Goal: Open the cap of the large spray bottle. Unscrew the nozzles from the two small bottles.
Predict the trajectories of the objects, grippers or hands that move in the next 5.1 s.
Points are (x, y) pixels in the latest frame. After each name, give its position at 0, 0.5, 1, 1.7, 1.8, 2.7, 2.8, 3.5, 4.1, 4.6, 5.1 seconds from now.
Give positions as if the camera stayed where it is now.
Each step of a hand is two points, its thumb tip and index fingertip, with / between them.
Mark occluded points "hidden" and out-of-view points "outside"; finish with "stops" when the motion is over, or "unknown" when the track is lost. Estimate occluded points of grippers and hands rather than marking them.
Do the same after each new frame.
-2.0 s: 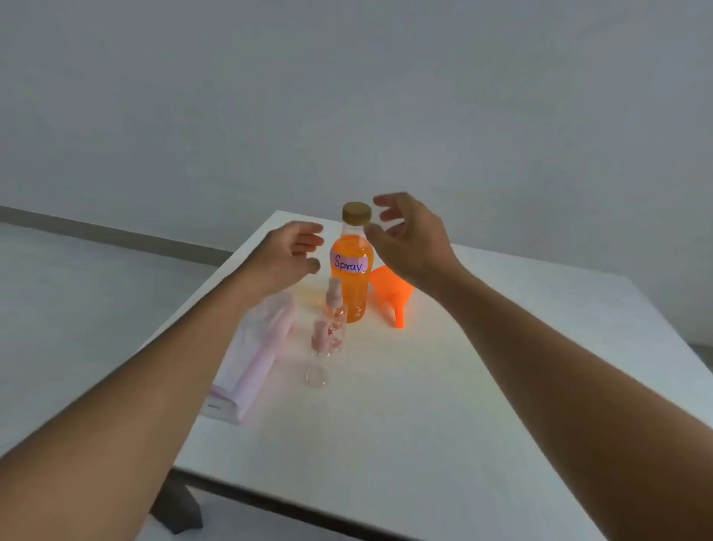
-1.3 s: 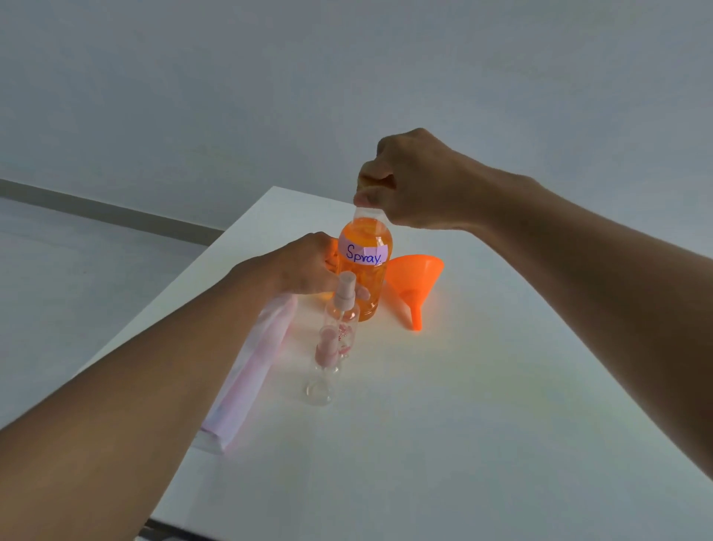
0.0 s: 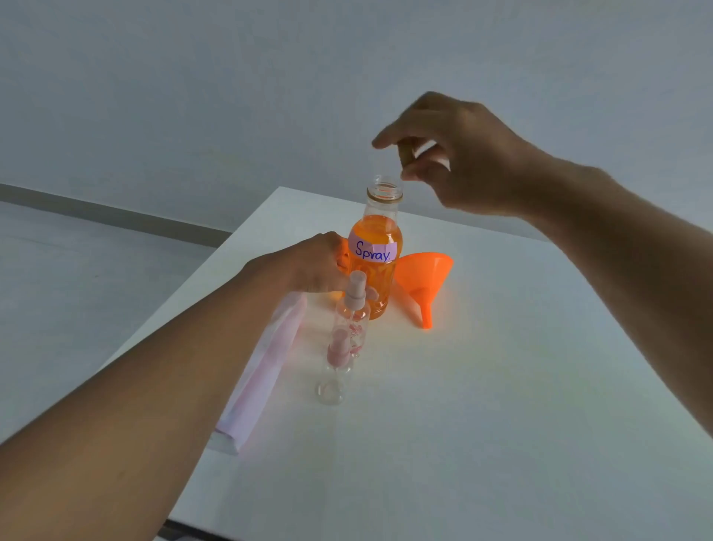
gold bottle cap: (408, 154) (396, 323) stops
small clear bottle with red pattern: (353, 327) (353, 327) (353, 327) (410, 260) (471, 285) (570, 428) (573, 426) (586, 441) (610, 458) (656, 449) outside
pale pink spray nozzle with long tube: (355, 289) (355, 289) (355, 289) (475, 246) (552, 288) (686, 425) (678, 422) (681, 452) outside outside outside
left hand: (376, 285)/(371, 284) (372, 287)/(370, 284) (309, 301)/(336, 280) (444, 305)/(436, 257) (508, 332)/(495, 278) (635, 459)/(603, 410) (631, 457)/(600, 413) (632, 472)/(600, 417) (647, 487)/(615, 430) (675, 457)/(646, 426) outside
right hand: (415, 166)/(380, 142) (396, 331)/(396, 329) (407, 351)/(399, 328) (498, 358)/(495, 334) (543, 341)/(542, 321) (667, 428)/(640, 432) (661, 438)/(635, 403) (689, 424)/(639, 418) (682, 453)/(671, 463) outside outside

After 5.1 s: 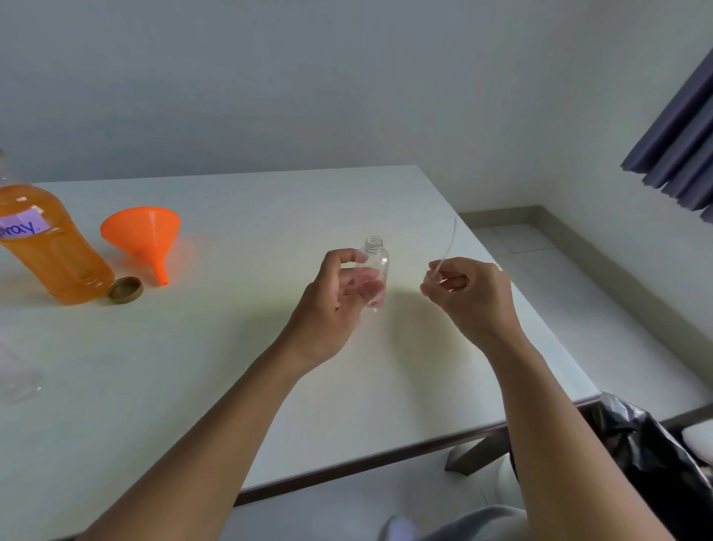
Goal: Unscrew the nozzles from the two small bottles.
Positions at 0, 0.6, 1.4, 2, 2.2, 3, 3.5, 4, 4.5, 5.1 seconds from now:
small clear bottle with red pattern: (373, 273) (408, 281) stops
small plain clear bottle: (16, 376) (16, 376) (101, 354) (160, 339) (204, 339) (226, 332) (232, 336) (241, 339) (253, 345) (239, 313)
pink spray nozzle with short tube: outside outside outside (169, 305) (234, 311) (256, 304) (261, 312) (275, 322) (290, 324) (325, 291)
left hand: (382, 280)/(369, 262) (414, 299)/(398, 275) (26, 400)/outside (161, 351)/(150, 319) (208, 347)/(208, 313) (224, 342)/(235, 313) (224, 346)/(238, 317) (239, 354)/(250, 322) (246, 353)/(261, 329) (252, 332)/(248, 307)
right hand: (430, 279)/(429, 276) (433, 280)/(445, 255) (226, 400)/(217, 350) (210, 361)/(223, 314) (214, 319)/(234, 306) (238, 318)/(254, 280) (244, 302)/(259, 312) (255, 321)/(271, 295) (298, 332)/(273, 316) (320, 289)/(321, 278)

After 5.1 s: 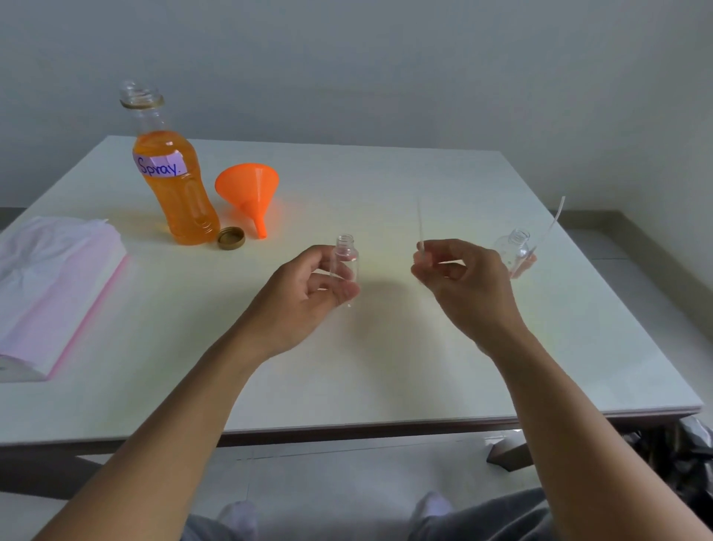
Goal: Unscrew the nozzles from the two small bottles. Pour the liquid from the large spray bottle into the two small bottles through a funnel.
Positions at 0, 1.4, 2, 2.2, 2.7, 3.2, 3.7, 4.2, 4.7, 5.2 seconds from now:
large bottle labeled Spray: (169, 173) (169, 173) (169, 173) (168, 171) (157, 165) (273, 234) (286, 234) (294, 211) (298, 169) (296, 175)
orange plastic funnel: (248, 191) (248, 191) (248, 191) (245, 193) (279, 136) (418, 179) (416, 184) (403, 203) (397, 205) (391, 209)
small plain clear bottle: (344, 268) (382, 276) stops
left hand: (357, 287)/(352, 264) (247, 249)/(239, 228) (195, 197)/(136, 174) (199, 192)/(139, 168) (196, 195)/(137, 170) (298, 269)/(247, 224) (307, 268)/(253, 224) (305, 261)/(260, 208) (278, 219)/(266, 142) (268, 217)/(272, 136)
right hand: (419, 257)/(419, 246) (357, 369)/(337, 346) (218, 190)/(282, 165) (212, 188)/(268, 164) (249, 158)/(320, 86) (389, 211)/(452, 139) (390, 218)/(451, 148) (379, 246)/(433, 163) (373, 249)/(426, 168) (369, 254)/(418, 171)

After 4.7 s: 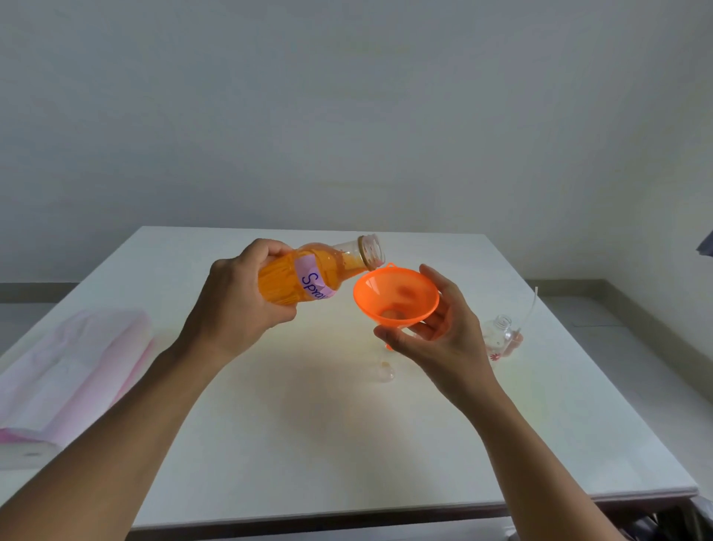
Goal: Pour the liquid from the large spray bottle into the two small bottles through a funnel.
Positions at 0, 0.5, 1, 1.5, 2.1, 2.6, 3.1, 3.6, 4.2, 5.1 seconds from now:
large bottle labeled Spray: (313, 272) (311, 275) (310, 274) (310, 272) (312, 271) (313, 268) (313, 275) (314, 271) (320, 253) (434, 247)
orange plastic funnel: (396, 298) (390, 301) (390, 300) (390, 300) (391, 299) (391, 298) (392, 299) (392, 295) (411, 273) (532, 270)
left hand: (295, 311)/(288, 250) (285, 309)/(292, 245) (279, 305)/(288, 243) (274, 301)/(289, 240) (276, 298)/(290, 237) (278, 297)/(290, 234) (283, 306)/(293, 244) (286, 305)/(292, 241) (305, 293)/(302, 230) (423, 285)/(413, 223)
right hand: (376, 339)/(418, 269) (372, 343)/(412, 271) (372, 339)/(411, 270) (373, 339)/(412, 270) (375, 339)/(412, 270) (376, 338)/(414, 268) (375, 337)/(414, 267) (374, 337)/(412, 265) (394, 312)/(439, 244) (509, 298)/(566, 243)

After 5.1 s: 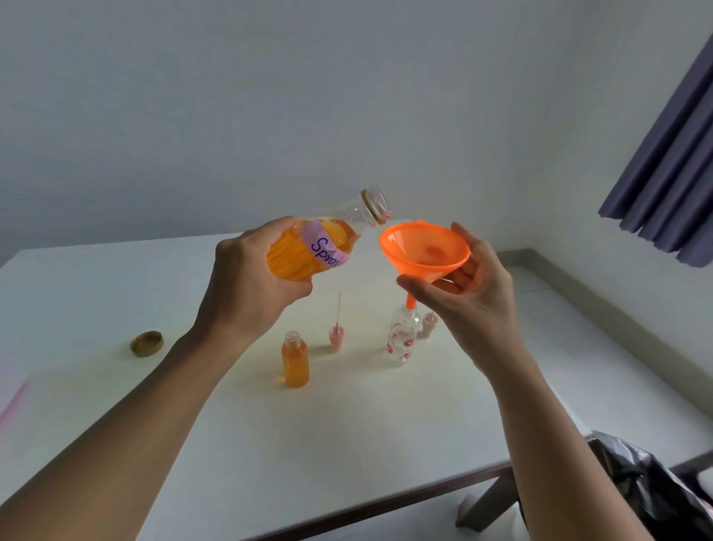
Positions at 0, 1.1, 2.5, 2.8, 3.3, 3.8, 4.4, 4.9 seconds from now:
large bottle labeled Spray: (322, 241) (336, 238) (331, 234) (331, 235) (331, 234) (331, 235) (325, 227) (294, 232)
orange plastic funnel: (423, 253) (416, 266) (415, 263) (415, 264) (413, 263) (413, 263) (413, 258) (407, 259)
left hand: (318, 282)/(299, 218) (299, 264)/(313, 199) (290, 261)/(307, 195) (290, 261)/(304, 195) (289, 261)/(306, 196) (290, 264)/(303, 196) (314, 270)/(303, 205) (305, 269)/(272, 214)
right hand: (400, 285)/(452, 222) (394, 301)/(440, 236) (394, 297)/(441, 233) (394, 297)/(441, 234) (392, 297)/(439, 233) (391, 297)/(438, 233) (393, 293)/(440, 228) (386, 292)/(435, 225)

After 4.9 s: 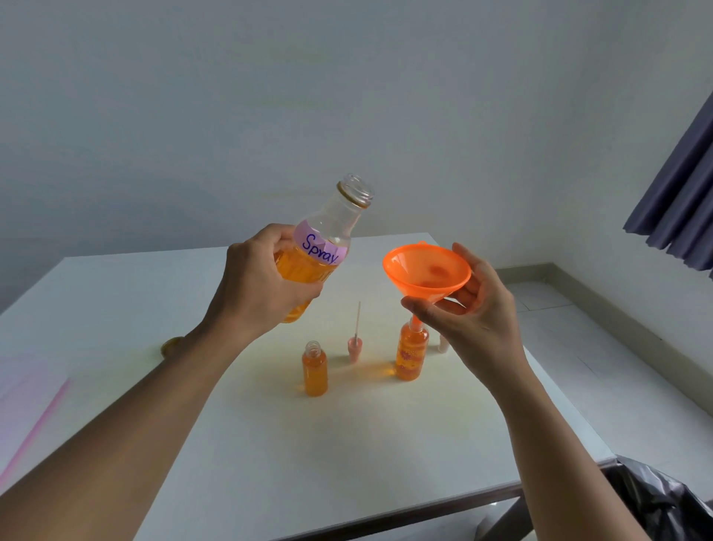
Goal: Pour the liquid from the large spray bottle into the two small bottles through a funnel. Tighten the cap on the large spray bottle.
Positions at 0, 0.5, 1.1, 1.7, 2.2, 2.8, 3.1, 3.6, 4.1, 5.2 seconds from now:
large bottle labeled Spray: (319, 247) (138, 255) (102, 293) (105, 299) (107, 301) (112, 300) (114, 300) (115, 300) (117, 299) (121, 299)
gold bottle cap: (172, 347) (172, 347) (172, 347) (172, 347) (172, 347) (157, 255) (87, 224) (71, 240) (66, 243) hidden
orange plastic funnel: (427, 274) (229, 244) (184, 289) (183, 298) (167, 302) stops
left hand: (328, 281)/(299, 229) (167, 279)/(124, 247) (125, 305)/(79, 289) (132, 313)/(85, 294) (134, 336)/(90, 318) (132, 337)/(98, 321) (134, 335)/(100, 321) (133, 335)/(109, 324) (134, 334)/(109, 322) (143, 333)/(111, 321)
right hand: (406, 305)/(455, 242) (202, 279)/(258, 206) (156, 297)/(204, 259) (158, 312)/(206, 270) (174, 336)/(171, 307) (132, 253)/(146, 245) (73, 237)/(85, 215) (84, 240)/(59, 236) (65, 243)/(31, 229) (63, 241)/(57, 228)

